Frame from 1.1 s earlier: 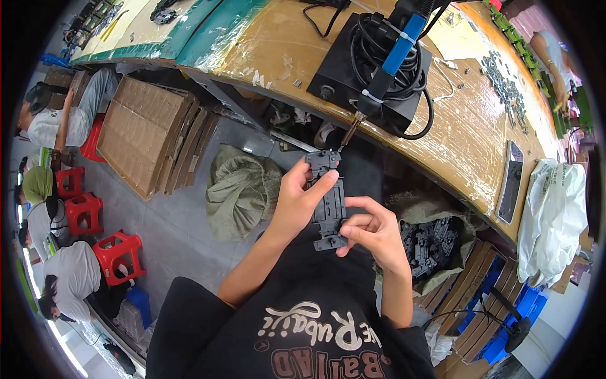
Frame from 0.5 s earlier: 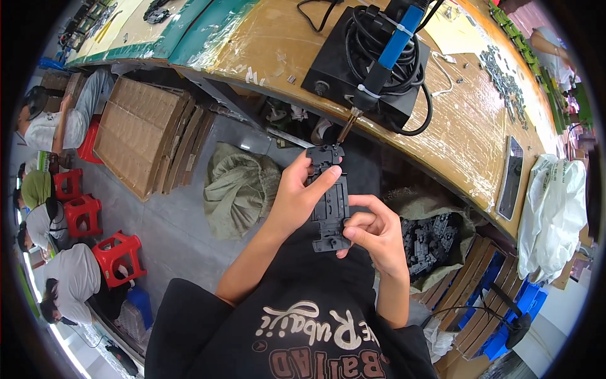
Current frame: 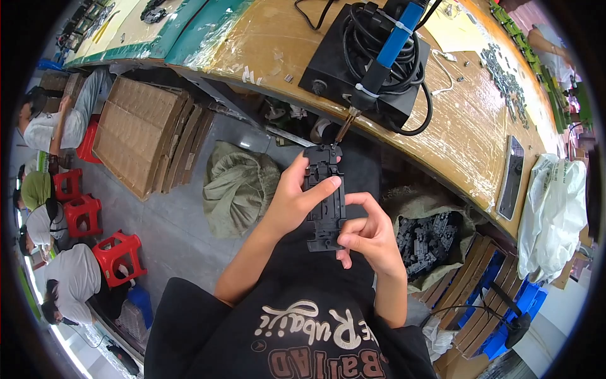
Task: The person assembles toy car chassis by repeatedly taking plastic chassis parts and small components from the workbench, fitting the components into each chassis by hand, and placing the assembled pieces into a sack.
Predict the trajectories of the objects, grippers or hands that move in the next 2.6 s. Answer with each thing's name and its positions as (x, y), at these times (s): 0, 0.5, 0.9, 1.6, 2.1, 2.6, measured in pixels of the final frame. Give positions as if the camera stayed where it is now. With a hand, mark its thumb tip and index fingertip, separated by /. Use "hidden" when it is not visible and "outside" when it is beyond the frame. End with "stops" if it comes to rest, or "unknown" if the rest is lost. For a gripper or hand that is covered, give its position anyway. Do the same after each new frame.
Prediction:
black plastic toy car chassis: (325, 197) (323, 194) (325, 195) (322, 197) (379, 199) (445, 240)
left hand: (337, 181)/(334, 162) (337, 175)/(334, 157) (337, 172)/(334, 155) (335, 179)/(332, 158) (316, 167)/(309, 154) (272, 6)/outside

